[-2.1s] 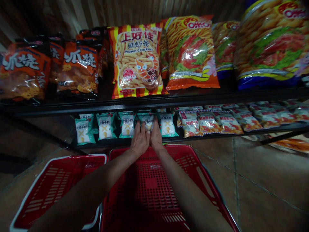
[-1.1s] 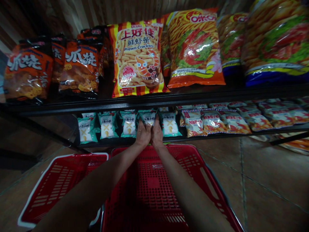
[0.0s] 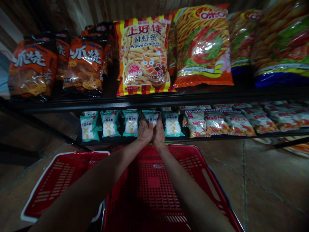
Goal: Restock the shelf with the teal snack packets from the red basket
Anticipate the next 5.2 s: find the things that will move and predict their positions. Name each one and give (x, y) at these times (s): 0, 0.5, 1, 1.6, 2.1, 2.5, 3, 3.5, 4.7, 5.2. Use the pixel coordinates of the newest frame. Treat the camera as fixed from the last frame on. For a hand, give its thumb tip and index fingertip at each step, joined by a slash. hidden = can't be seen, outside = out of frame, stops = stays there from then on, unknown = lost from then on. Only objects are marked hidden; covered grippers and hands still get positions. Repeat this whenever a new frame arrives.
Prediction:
left hand: (151, 123)/(142, 114) (151, 127)/(144, 117) (152, 130)/(144, 123) (152, 143)/(146, 134) (150, 150)/(147, 137) (148, 133)/(143, 125) (151, 124)/(143, 118) (151, 125)/(146, 119) (152, 128)/(144, 119) (152, 144)/(146, 131)
right hand: (150, 125)/(159, 115) (149, 125)/(159, 115) (151, 128)/(158, 117) (148, 132)/(158, 119) (147, 129)/(158, 117) (148, 128)/(159, 117) stops

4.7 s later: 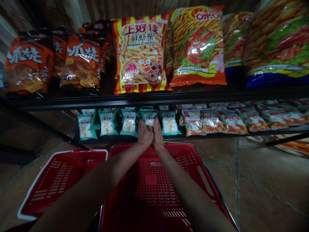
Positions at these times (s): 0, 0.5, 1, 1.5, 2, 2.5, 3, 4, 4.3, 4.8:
left hand: (149, 126)/(141, 118) (150, 142)/(143, 130) (150, 140)/(143, 129) (149, 130)/(146, 119) (149, 126)/(145, 115) (149, 125)/(146, 114) (149, 125)/(145, 115) (148, 132)/(146, 120) (143, 138)/(145, 124) (146, 138)/(148, 123)
right hand: (149, 127)/(156, 116) (147, 127)/(154, 117) (147, 127)/(153, 117) (148, 127)/(155, 117) (149, 128)/(155, 117) (149, 127)/(153, 117) (150, 126)/(154, 115) (152, 129)/(156, 118) (157, 129)/(156, 119) (163, 125)/(163, 117)

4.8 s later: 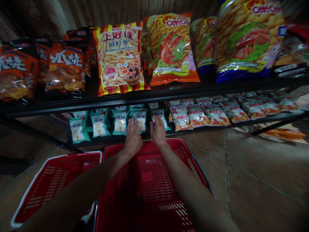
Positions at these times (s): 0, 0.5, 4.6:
left hand: (137, 135)/(138, 121) (161, 130)/(156, 120) (175, 166)/(178, 149)
right hand: (152, 122)/(152, 115) (164, 120)/(168, 116) (160, 119)/(164, 115)

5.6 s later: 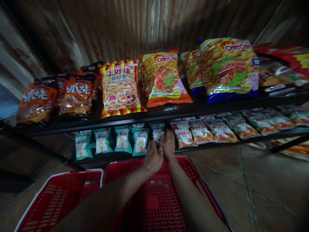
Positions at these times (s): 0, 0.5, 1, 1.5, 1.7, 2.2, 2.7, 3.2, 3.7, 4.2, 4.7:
teal snack packet: (141, 141) (139, 140) (137, 135) stops
left hand: (159, 149)/(154, 140) (137, 163)/(140, 151) (140, 158)/(142, 145) (138, 156)/(139, 140) (139, 154)/(140, 139) (137, 145)/(136, 133) (138, 143)/(136, 134) (139, 144)/(136, 132) (140, 144)/(136, 133) (138, 149)/(135, 134) (139, 157)/(136, 140)
right hand: (162, 135)/(165, 128) (146, 139)/(148, 134) (144, 136)/(146, 130) (143, 138)/(147, 130) (144, 137)/(147, 130) (143, 137)/(146, 128) (142, 137)/(144, 128) stops

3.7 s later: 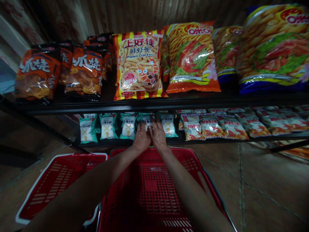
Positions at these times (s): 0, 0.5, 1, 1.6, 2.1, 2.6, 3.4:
left hand: (148, 133)/(144, 122) (146, 138)/(144, 123) (146, 146)/(144, 129) (147, 147)/(144, 130) (148, 146)/(144, 130) (147, 150)/(144, 133) (146, 151)/(144, 134)

